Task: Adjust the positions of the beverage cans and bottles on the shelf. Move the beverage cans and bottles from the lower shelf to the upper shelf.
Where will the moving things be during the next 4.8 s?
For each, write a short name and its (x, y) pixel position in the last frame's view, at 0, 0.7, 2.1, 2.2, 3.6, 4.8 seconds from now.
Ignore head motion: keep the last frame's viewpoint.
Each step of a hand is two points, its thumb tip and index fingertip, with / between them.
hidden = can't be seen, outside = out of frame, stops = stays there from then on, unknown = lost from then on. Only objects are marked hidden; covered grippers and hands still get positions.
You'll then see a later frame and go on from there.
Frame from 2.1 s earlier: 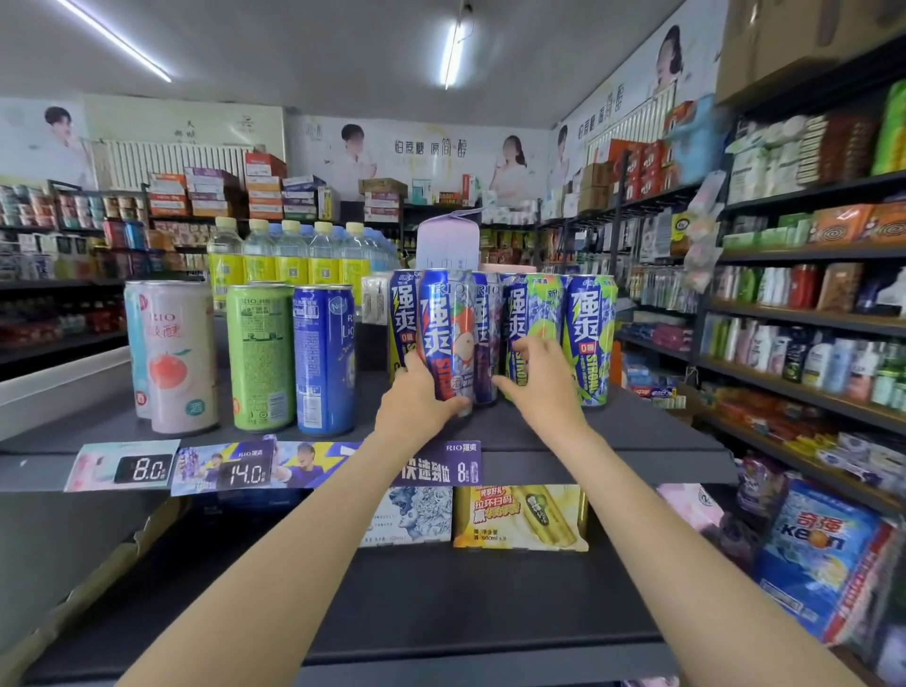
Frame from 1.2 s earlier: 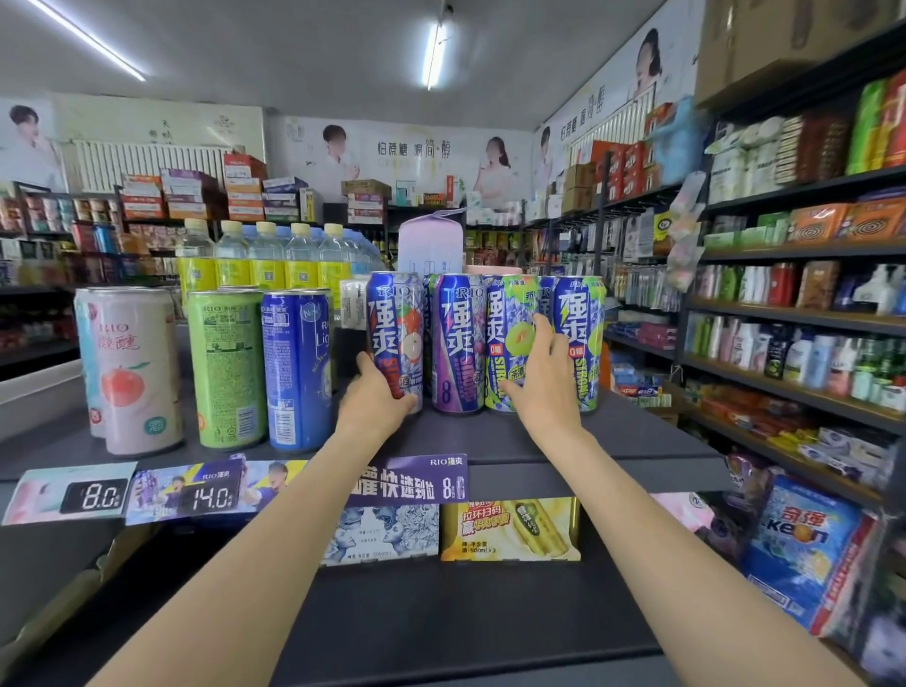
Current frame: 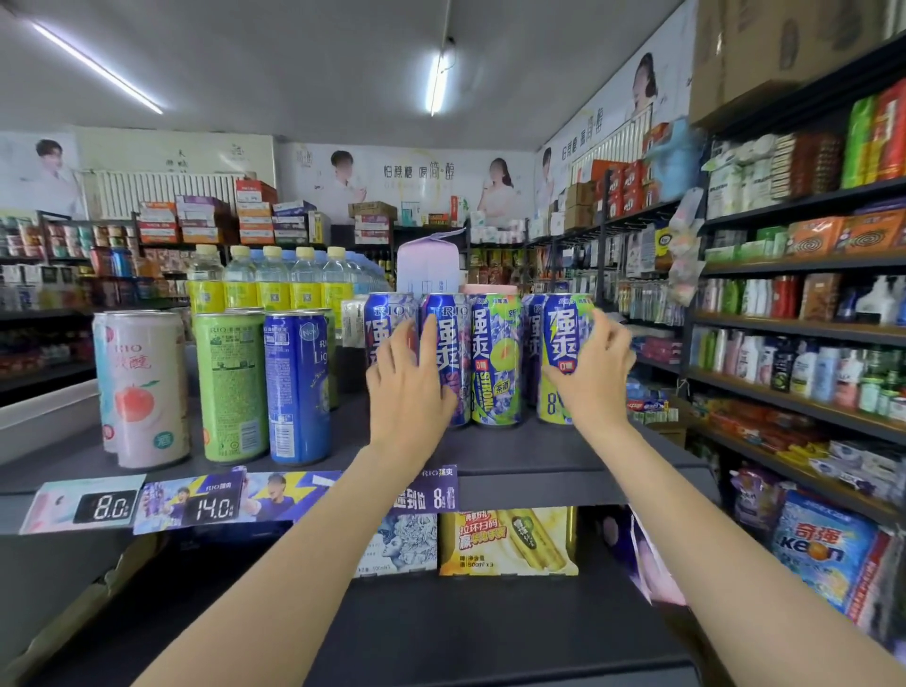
left hand: (443, 381)/(422, 314) (508, 398)/(475, 394) (517, 382)/(493, 351) (518, 378)/(498, 345) (578, 382)/(531, 322) (360, 434)/(339, 391)
right hand: (548, 363)/(594, 310) (544, 394)/(565, 360) (538, 397)/(561, 363) (545, 386)/(568, 357) (558, 374)/(553, 346) (559, 374)/(582, 312)

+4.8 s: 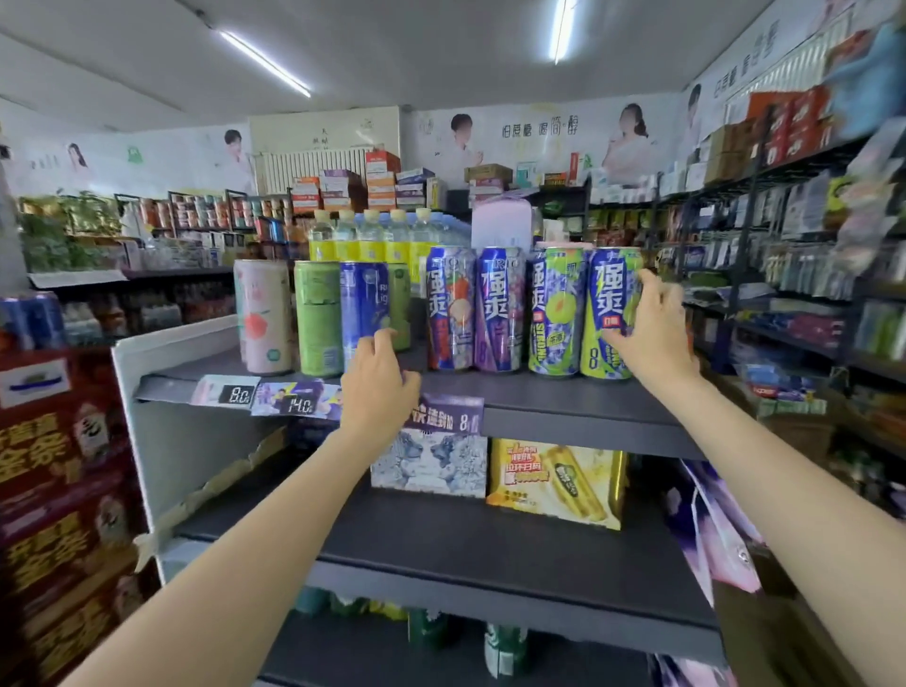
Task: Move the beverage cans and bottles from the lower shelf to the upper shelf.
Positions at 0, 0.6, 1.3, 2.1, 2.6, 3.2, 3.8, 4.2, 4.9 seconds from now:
pale pink peach can: (265, 316) (265, 316) (265, 316) (225, 313) (279, 300) (262, 297) (193, 275) stops
light blue slim can: hidden hidden (223, 302) (243, 309) (238, 309) (233, 309) (221, 307) (231, 307) (254, 307)
dark pink slim can: hidden hidden (123, 275) (123, 275) (123, 275) (123, 275) (196, 291) (227, 292) (227, 291)
left hand: (404, 365)/(391, 329) (270, 317)/(226, 273) (247, 312)/(228, 282) (254, 321)/(237, 281) (247, 323)/(220, 285) (244, 323)/(220, 285) (233, 321)/(206, 283) (242, 320)/(214, 283) (262, 330)/(243, 298)
right hand: (602, 331)/(634, 268) (336, 323)/(374, 248) (335, 297)/(367, 239) (231, 287)/(251, 251) (294, 287)/(307, 253) (295, 278)/(314, 259) (257, 311)/(266, 258) (278, 311)/(282, 260) (279, 316)/(284, 271)

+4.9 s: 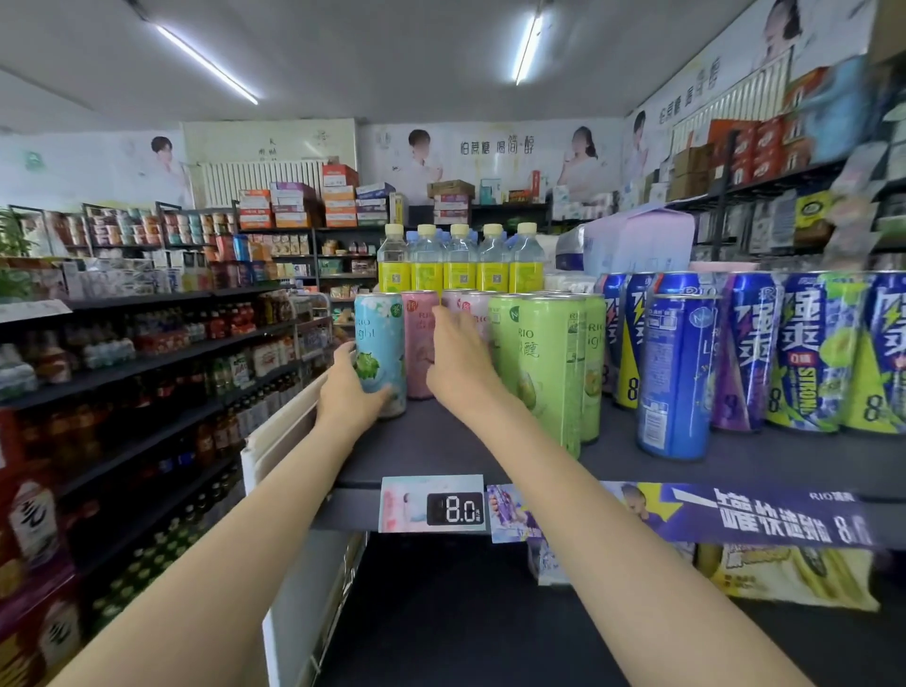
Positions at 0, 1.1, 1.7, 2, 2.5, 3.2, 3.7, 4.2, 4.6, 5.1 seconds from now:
pale pink peach can: (469, 323) (469, 323) (469, 323) (491, 336) (432, 347) (348, 355) (338, 360) (338, 361) (365, 367) (393, 372)
light blue slim can: (379, 356) (425, 346) (424, 340) (424, 340) (422, 343) (419, 346) (420, 346) (414, 347) (425, 348) (425, 348)
dark pink slim can: (420, 344) (457, 328) (457, 328) hidden hidden hidden hidden hidden hidden hidden
left hand: (391, 387)/(352, 342) (430, 384)/(403, 338) (468, 343)/(440, 326) (485, 359)/(464, 344) (441, 364)/(404, 342) (379, 368)/(333, 333) (373, 365)/(329, 326) (373, 367)/(330, 327) (404, 381)/(368, 331) (415, 405)/(384, 342)
right hand: (439, 370)/(434, 306) (500, 326)/(521, 301) (501, 326)/(521, 299) (501, 325)/(524, 300) (502, 323)/(521, 300) (416, 358)/(420, 307) (421, 391)/(435, 345) (419, 399)/(435, 343) (449, 381)/(432, 303) (527, 383)/(531, 288)

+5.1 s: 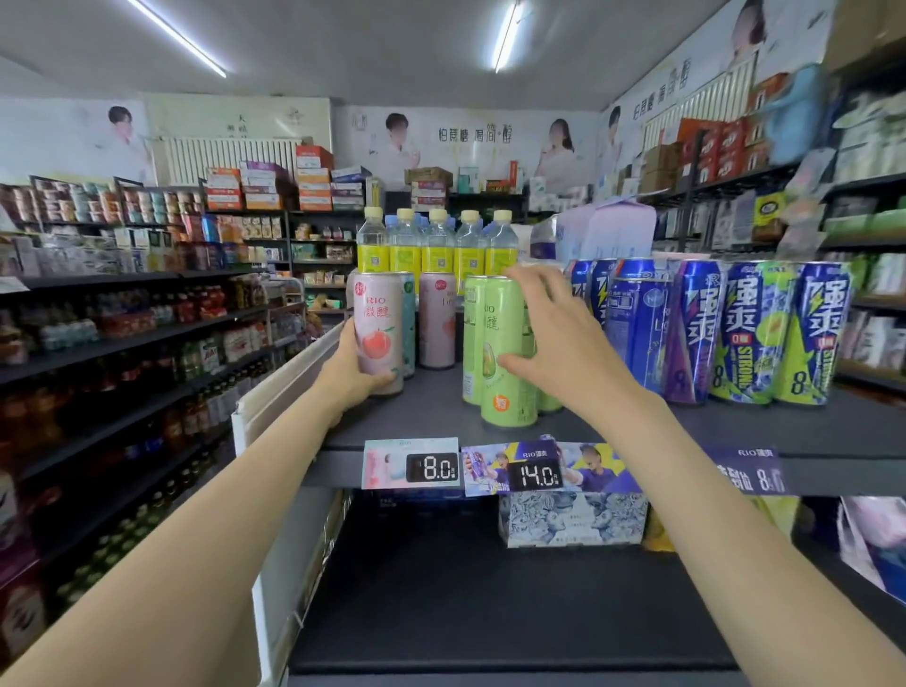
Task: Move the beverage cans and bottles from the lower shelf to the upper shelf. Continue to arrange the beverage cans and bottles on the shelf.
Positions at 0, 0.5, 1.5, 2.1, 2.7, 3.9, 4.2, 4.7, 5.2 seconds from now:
light green slim can: (508, 353) (443, 348) (427, 328) (424, 326) (424, 326) hidden hidden hidden hidden
light green slim can: (473, 344) (473, 344) (473, 344) (473, 344) (456, 333) (424, 326) stops
light green slim can: (537, 337) (537, 337) (537, 337) (537, 337) (537, 337) (537, 337) (537, 337) (528, 349) (505, 342)
left hand: (394, 379)/(364, 320) (384, 374)/(350, 327) (380, 374)/(357, 321) (378, 376)/(358, 324) (392, 376)/(361, 323) (393, 384)/(361, 320) (393, 382)/(362, 322) (387, 361)/(356, 305) (387, 366)/(355, 297)
right hand: (498, 354)/(503, 267) (431, 352)/(437, 270) (437, 287)/(418, 259) (461, 342)/(471, 269) (455, 350)/(457, 272) (413, 380)/(448, 335) (415, 382)/(449, 336) (488, 303)/(479, 255) (488, 346)/(520, 303)

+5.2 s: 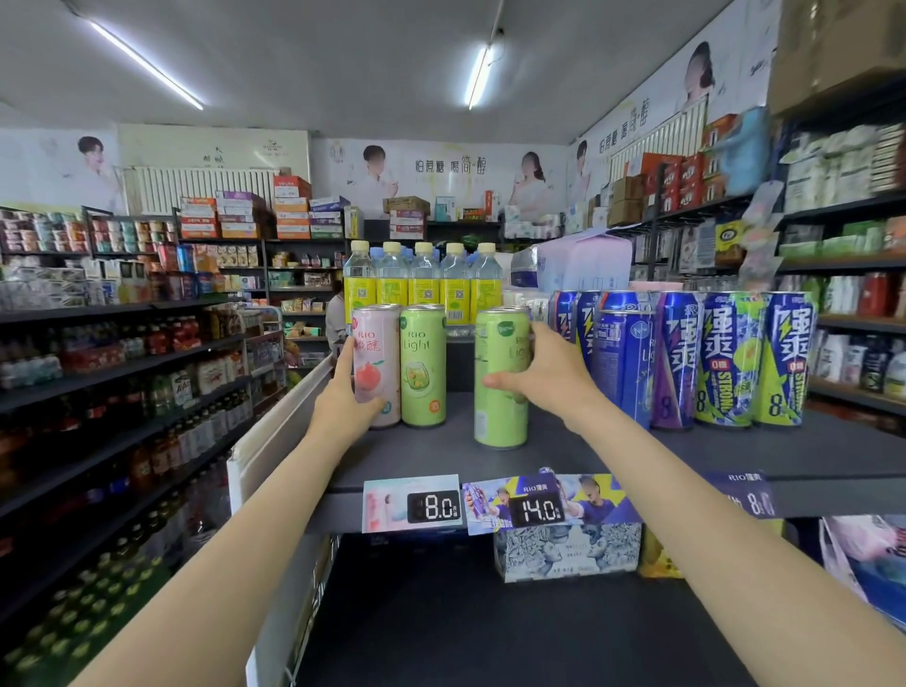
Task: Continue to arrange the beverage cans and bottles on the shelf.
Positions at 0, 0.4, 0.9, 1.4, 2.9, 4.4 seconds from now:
light green slim can: (501, 377) (431, 376) (432, 375) (408, 377) (411, 376) (466, 373)
light green slim can: hidden hidden (513, 342) (513, 342) (477, 358) hidden
lavender slim can: (496, 360) (496, 360) (494, 365) (463, 356) (451, 355) hidden
left hand: (380, 401)/(347, 333) (377, 376)/(352, 328) (446, 411)/(419, 367) (428, 405)/(393, 372) (429, 406)/(402, 370) (390, 363)/(380, 361)
right hand: (483, 380)/(512, 336) (422, 367)/(458, 325) (480, 399)/(512, 379) (454, 382)/(472, 372) (459, 387)/(485, 371) (473, 440)/(463, 395)

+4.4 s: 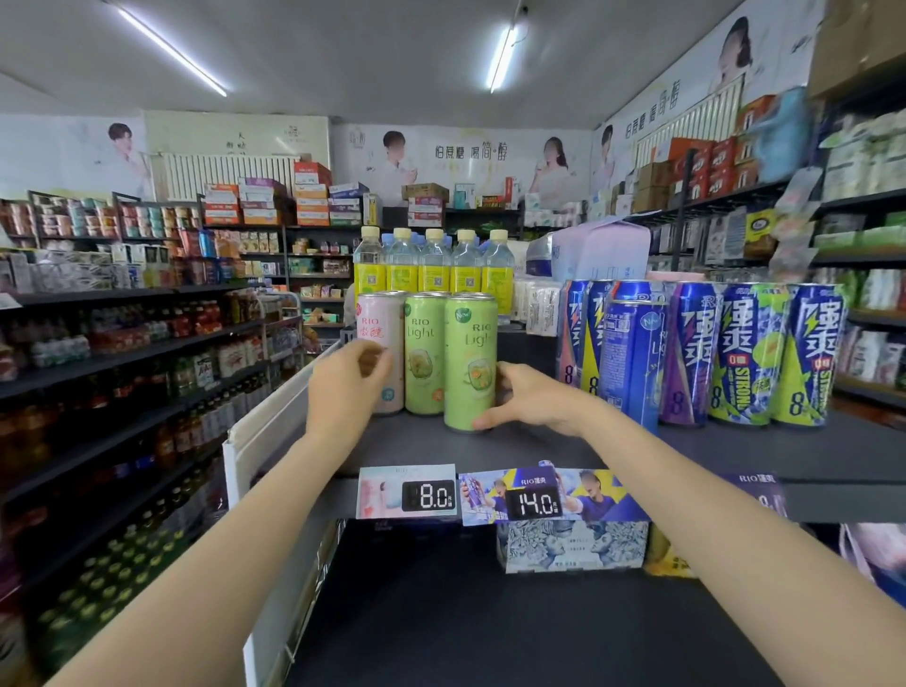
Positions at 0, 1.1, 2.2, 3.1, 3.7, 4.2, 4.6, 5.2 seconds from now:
blue and red tall can: (636, 290) (636, 290) (636, 290) (636, 290) (636, 290) (627, 351) stops
dark blue slim can: (631, 370) (631, 370) (530, 358) stops
left hand: (391, 350)/(383, 348) (374, 379)/(355, 351) (393, 387)/(354, 327) (396, 391)/(358, 344) (401, 367)/(395, 334) (498, 392)/(490, 351) (507, 382)/(508, 342) (637, 401)/(592, 379)
right hand: (474, 431)/(467, 384) (480, 396)/(504, 364) (497, 355)/(547, 308) (510, 401)/(538, 370) (593, 344)/(616, 320) (617, 392)/(653, 386) (632, 384)/(662, 385) (682, 398)/(716, 377)

